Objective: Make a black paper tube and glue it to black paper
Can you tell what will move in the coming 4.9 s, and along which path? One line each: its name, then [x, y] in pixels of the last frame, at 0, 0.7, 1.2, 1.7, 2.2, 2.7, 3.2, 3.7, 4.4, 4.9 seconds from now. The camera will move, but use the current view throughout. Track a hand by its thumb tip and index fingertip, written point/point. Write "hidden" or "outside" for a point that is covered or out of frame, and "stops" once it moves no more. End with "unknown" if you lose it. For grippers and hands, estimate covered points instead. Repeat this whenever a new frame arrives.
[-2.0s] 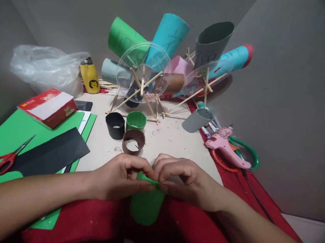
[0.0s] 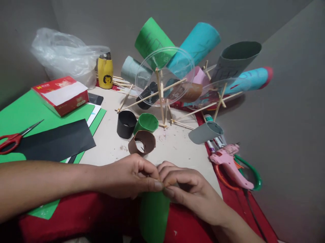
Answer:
large green paper tube: [154, 215] [155, 215] [155, 213] [155, 215] [155, 215] [156, 214] [159, 212] [161, 213] [157, 214] [149, 214]
left hand: [171, 192]/[154, 193] [171, 189]/[154, 193] [170, 191]/[153, 192] [171, 190]/[152, 194] [170, 191]/[150, 195] [169, 189]/[150, 193] [169, 186]/[153, 192] [169, 185]/[154, 193] [174, 181]/[158, 195] [168, 194]/[145, 194]
right hand: [165, 190]/[163, 198] [169, 190]/[168, 198] [169, 191]/[169, 197] [169, 197]/[170, 201] [168, 197]/[167, 201] [167, 191]/[164, 193] [174, 189]/[172, 193] [175, 190]/[174, 195] [175, 195]/[174, 199] [163, 194]/[167, 202]

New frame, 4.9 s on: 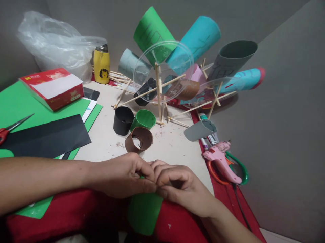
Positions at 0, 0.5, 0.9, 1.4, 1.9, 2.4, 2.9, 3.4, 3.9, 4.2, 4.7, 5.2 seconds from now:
large green paper tube: [145, 210] [147, 209] [149, 201] [151, 204] [153, 208] [150, 205] [150, 204] [147, 202] [144, 206] [144, 205] [149, 203] [146, 205]
left hand: [164, 191]/[142, 191] [165, 185]/[144, 190] [165, 171]/[147, 180] [164, 171]/[151, 181] [164, 177]/[150, 185] [165, 180]/[148, 187] [164, 179]/[148, 185] [159, 177]/[149, 182] [160, 183]/[146, 185] [158, 186]/[146, 185] [161, 182]/[149, 185] [160, 185]/[150, 187]
right hand: [159, 191]/[163, 198] [162, 189]/[166, 196] [164, 181]/[165, 191] [165, 177]/[171, 193] [162, 179]/[167, 192] [159, 180]/[162, 191] [161, 179]/[165, 195] [159, 179]/[159, 188] [157, 184]/[156, 192] [157, 186]/[157, 192] [164, 185]/[166, 190] [164, 189]/[164, 193]

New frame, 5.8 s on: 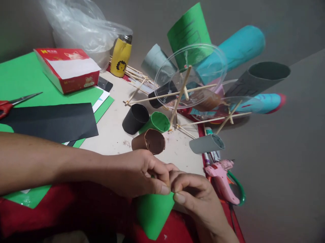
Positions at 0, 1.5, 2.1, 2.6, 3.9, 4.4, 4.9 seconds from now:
large green paper tube: [155, 213] [160, 211] [159, 211] [160, 212] [160, 209] [165, 206] [158, 209]
left hand: [173, 198]/[160, 196] [178, 190]/[158, 188] [177, 192]/[158, 190] [178, 192]/[157, 189] [174, 185]/[159, 186] [169, 175]/[161, 183] [176, 184]/[157, 189]
right hand: [173, 195]/[172, 198] [178, 192]/[176, 198] [178, 194]/[175, 202] [179, 196]/[175, 203] [179, 189]/[176, 194] [183, 185]/[180, 192] [175, 189]/[174, 195]

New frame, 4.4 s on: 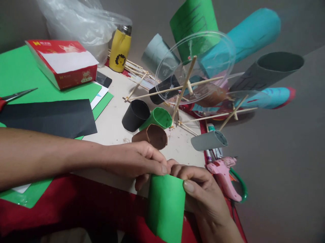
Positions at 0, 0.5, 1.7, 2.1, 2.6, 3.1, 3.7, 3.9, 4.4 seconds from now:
large green paper tube: [166, 206] [159, 208] [157, 204] [153, 206] [156, 201] [156, 207] [161, 205] [158, 205] [160, 208]
left hand: [170, 173]/[162, 182] [178, 183]/[158, 188] [168, 184]/[160, 188] [166, 186]/[157, 189] [164, 190]/[160, 187] [162, 195]/[156, 191] [173, 187]/[161, 185] [173, 186]/[161, 187] [175, 188]/[163, 189]
right hand: [185, 184]/[182, 190] [176, 188]/[175, 193] [173, 183]/[173, 188] [170, 184]/[171, 191] [168, 185]/[169, 180] [164, 187]/[164, 184] [174, 182]/[176, 185] [175, 183]/[175, 185] [179, 187]/[177, 189]

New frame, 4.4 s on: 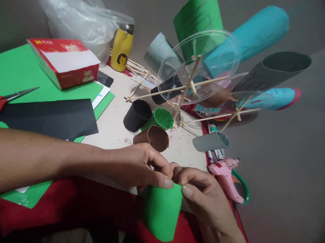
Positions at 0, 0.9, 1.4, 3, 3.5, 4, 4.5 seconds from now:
large green paper tube: [162, 211] [159, 212] [161, 214] [166, 211] [168, 205] [172, 220] [195, 238]
left hand: [177, 191]/[166, 190] [178, 194]/[161, 193] [179, 194]/[163, 194] [177, 195]/[160, 195] [178, 204]/[165, 198] [195, 238]/[165, 197] outside/[175, 202]
right hand: [182, 189]/[180, 191] [176, 193]/[174, 195] [177, 193]/[174, 196] [184, 194]/[178, 198] unknown

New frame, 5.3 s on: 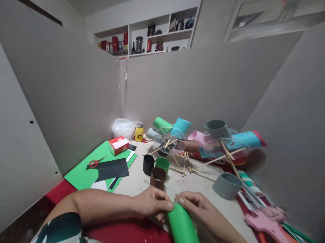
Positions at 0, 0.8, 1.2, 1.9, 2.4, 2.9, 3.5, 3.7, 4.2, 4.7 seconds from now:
left hand: [175, 205]/[170, 212] [175, 199]/[171, 209] [174, 199]/[171, 210] [173, 194]/[171, 207] [173, 196]/[170, 208] [174, 199]/[169, 209] [174, 199]/[171, 209] [175, 198]/[171, 209] [175, 200]/[172, 210] [173, 194]/[172, 206]
right hand: [175, 196]/[181, 211] [174, 197]/[178, 211] [176, 195]/[177, 207] [177, 194]/[180, 205] [175, 197]/[176, 206] [174, 198]/[177, 207] [176, 198]/[175, 206] [176, 198]/[176, 207] [177, 198]/[177, 207] [177, 197]/[179, 206]

